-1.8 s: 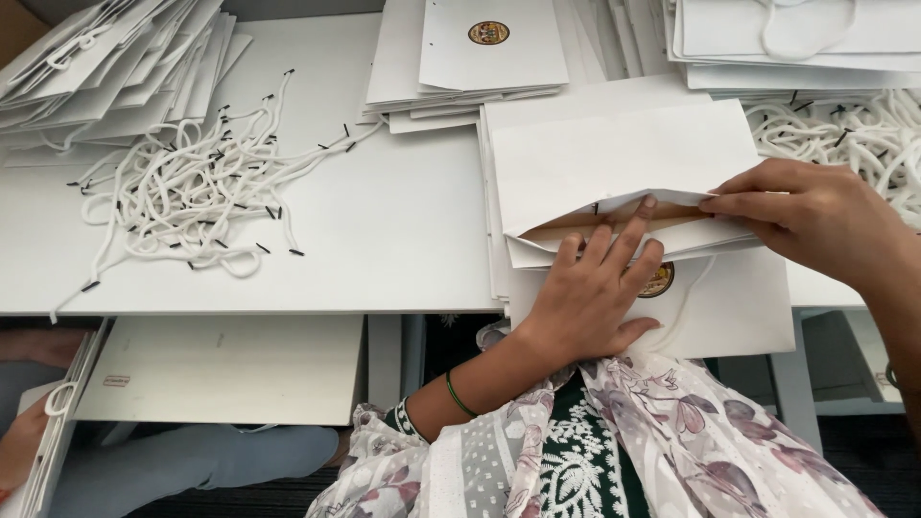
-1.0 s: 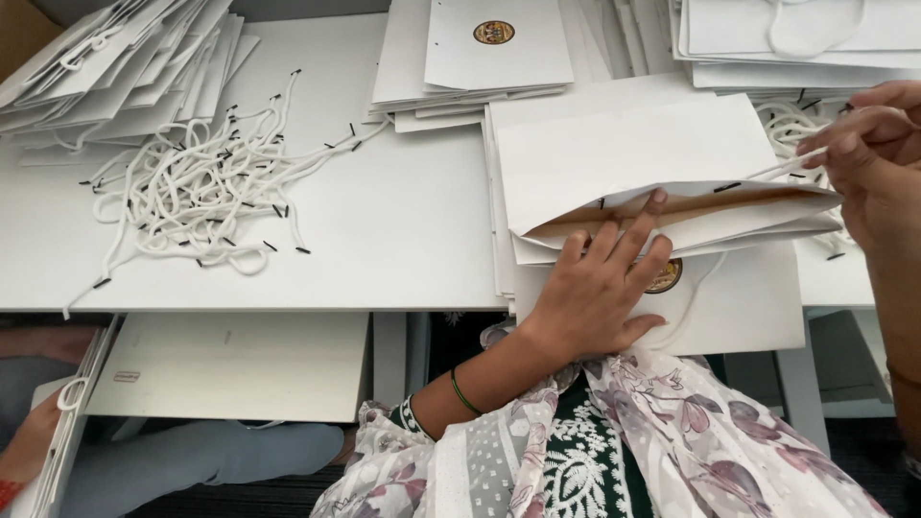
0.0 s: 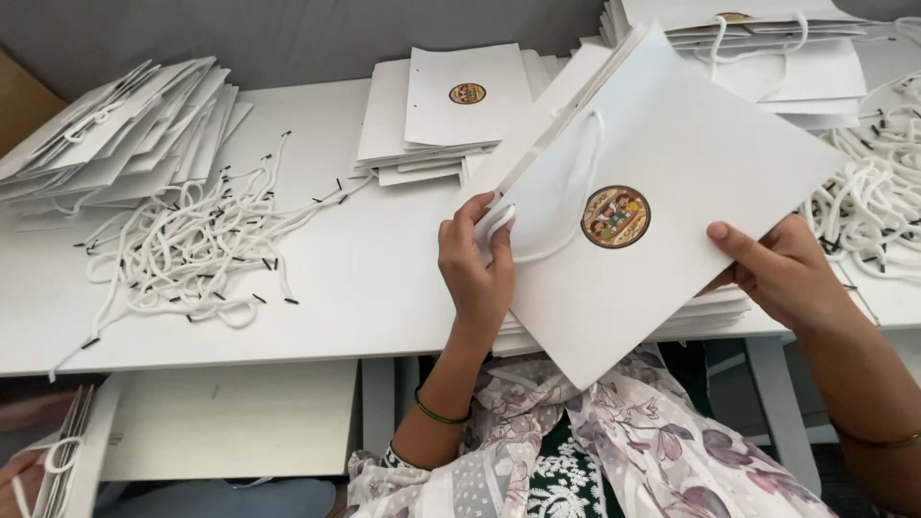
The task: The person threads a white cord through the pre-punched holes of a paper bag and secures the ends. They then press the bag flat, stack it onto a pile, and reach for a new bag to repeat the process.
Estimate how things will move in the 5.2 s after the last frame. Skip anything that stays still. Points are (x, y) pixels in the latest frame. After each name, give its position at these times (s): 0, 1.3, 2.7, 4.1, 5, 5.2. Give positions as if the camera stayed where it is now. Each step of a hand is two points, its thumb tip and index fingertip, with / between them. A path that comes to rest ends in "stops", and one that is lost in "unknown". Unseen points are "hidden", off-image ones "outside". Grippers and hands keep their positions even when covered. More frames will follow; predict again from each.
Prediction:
white paper bag with round logo: (655, 209) (681, 110) stops
white paper bag with round logo: hidden (596, 206) (628, 262) (621, 271) stops
white cord with black tips: hidden hidden (639, 203) (620, 204) (603, 235) (634, 241)
left hand: (504, 222)/(485, 197) (523, 249)/(514, 232) (551, 291)/(530, 285) (553, 259)/(549, 267) stops

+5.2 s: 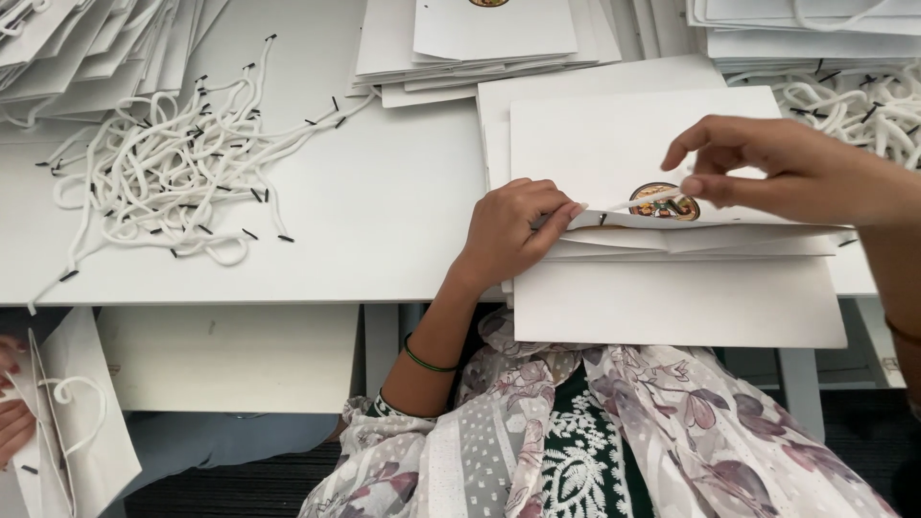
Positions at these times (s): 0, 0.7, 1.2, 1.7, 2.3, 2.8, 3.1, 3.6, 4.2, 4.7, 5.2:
white cord with black tips: (673, 190) (684, 130) (685, 131) (674, 153) (672, 158) (671, 156) (669, 156) (666, 153) (663, 150) (663, 159) (681, 179)
right hand: (693, 186)/(678, 166) (765, 158)/(770, 146) (766, 166)/(769, 157) (744, 212)/(735, 203) (762, 222)/(743, 210) (750, 225)/(738, 211) (764, 221)/(743, 220) (751, 231)/(731, 224) (740, 227)/(729, 216) (741, 209)/(738, 193) (770, 202)/(770, 208)

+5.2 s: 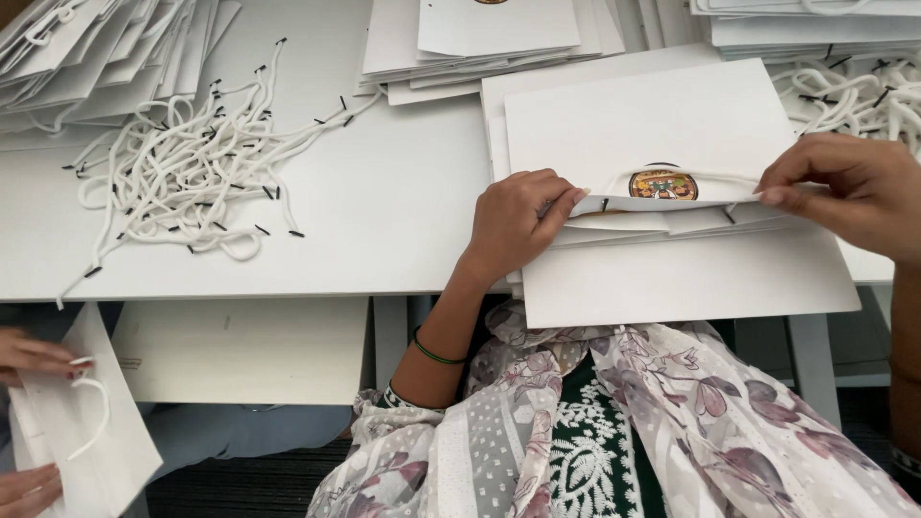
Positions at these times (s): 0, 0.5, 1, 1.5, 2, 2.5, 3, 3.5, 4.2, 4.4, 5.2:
white paper bag with round logo: (669, 201) (650, 208) (643, 221) (647, 227) (665, 219) (664, 219) (669, 213) (663, 199) (664, 200) (668, 197) (671, 208)
white cord with black tips: hidden hidden hidden hidden (852, 162) (798, 179) (733, 199) (653, 223) (722, 198) (737, 198) (738, 214)
left hand: (579, 192)/(571, 203) (567, 200)/(561, 212) (601, 250)/(597, 214) (667, 224)/(640, 203) (652, 148)/(648, 144) (650, 148)/(652, 158) (653, 145)/(649, 160) (650, 145)/(652, 157) (657, 150)/(669, 154) (657, 148)/(666, 145) (656, 155)/(670, 164)
right hand: (776, 191)/(776, 198) (697, 241)/(741, 171) (667, 221)/(680, 208) (691, 205)/(689, 202) (859, 158)/(863, 151) unknown

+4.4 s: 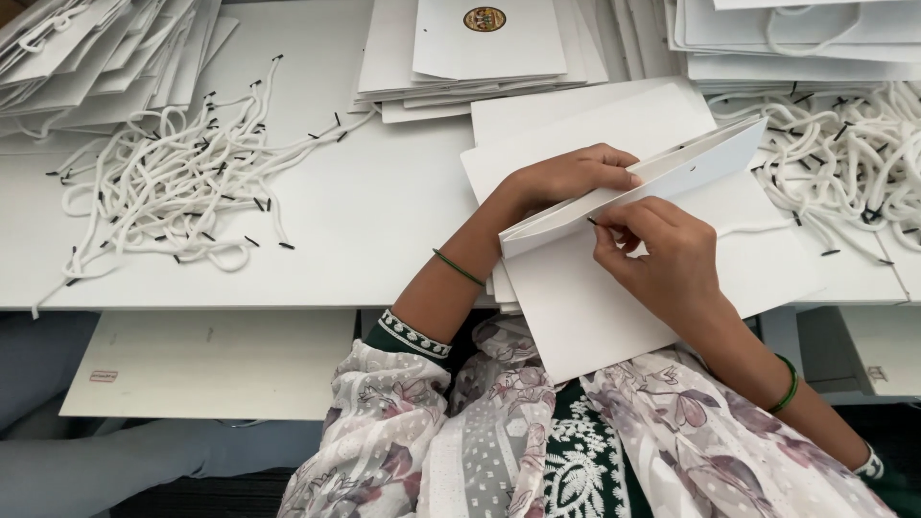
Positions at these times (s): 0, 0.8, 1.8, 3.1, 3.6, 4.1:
white cord with black tips: (705, 233) (707, 247) (702, 256) (735, 249) hidden hidden
left hand: (634, 184)/(642, 181) (633, 190)/(646, 200) (639, 187)/(640, 176) (639, 192)/(650, 194) (635, 195)/(631, 176) (632, 196)/(639, 187)
right hand: (601, 229)/(605, 221) (598, 229)/(603, 222) (598, 233)/(592, 224) (806, 246)/(739, 264) unknown

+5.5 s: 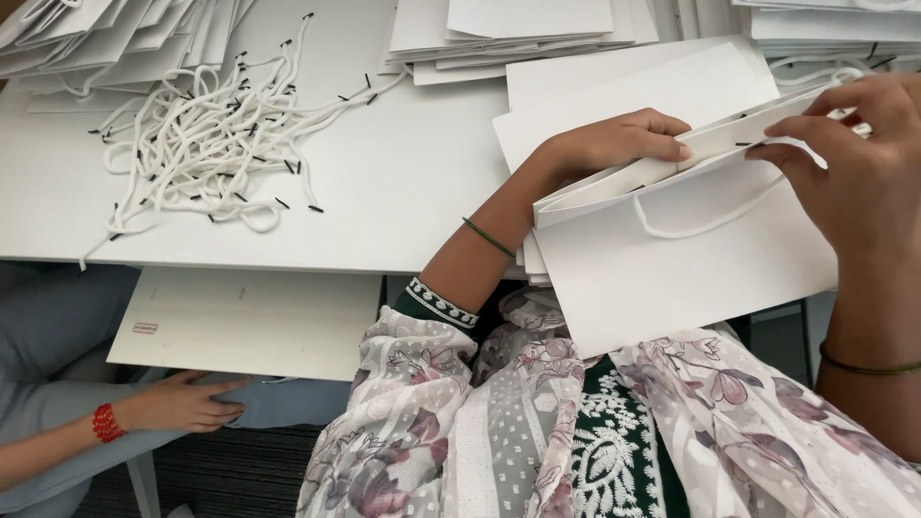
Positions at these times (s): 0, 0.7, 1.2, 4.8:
white paper bag with round logo: (691, 213) (689, 216) (692, 211) outside
left hand: (686, 156)/(690, 143) (684, 163)/(691, 151) (685, 156)/(699, 146) (623, 127)/(599, 86)
right hand: (755, 143)/(785, 122) (752, 167)/(754, 145) (763, 164)/(801, 142) unknown

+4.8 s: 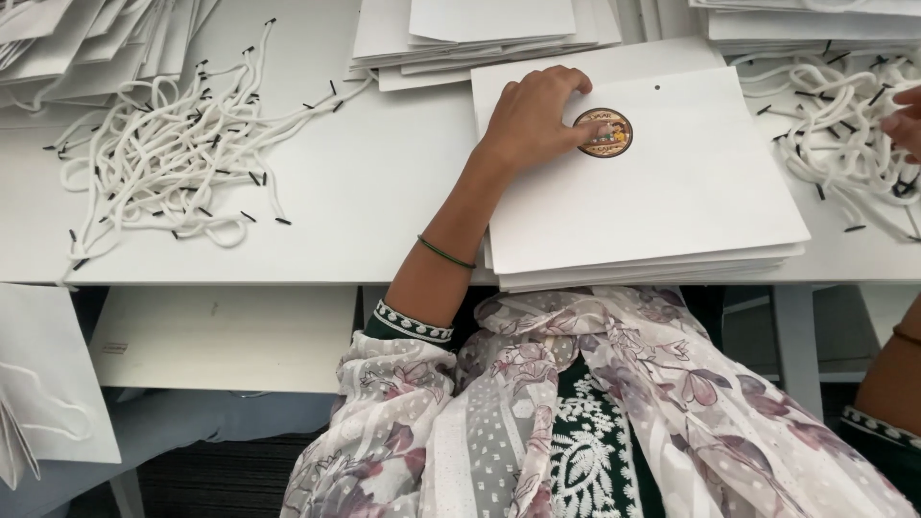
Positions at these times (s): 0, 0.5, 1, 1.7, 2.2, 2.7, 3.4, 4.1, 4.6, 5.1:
white paper bag with round logo: (640, 170) (637, 181) (658, 216) (672, 221) (671, 221) (680, 221) (655, 226) (654, 229) (633, 220) (649, 212)
white cord with black tips: hidden (863, 157) (768, 162) (716, 199) hidden hidden (689, 125) (686, 145) (662, 155) (692, 133)
left hand: (605, 131)/(581, 92) (593, 93)/(586, 85) (605, 117)/(599, 119) (589, 200)/(555, 139) (574, 226)/(591, 216) (584, 226)/(574, 176) (591, 236)/(578, 223) (589, 232)/(576, 218) (584, 226)/(571, 210) (588, 229)/(576, 206)

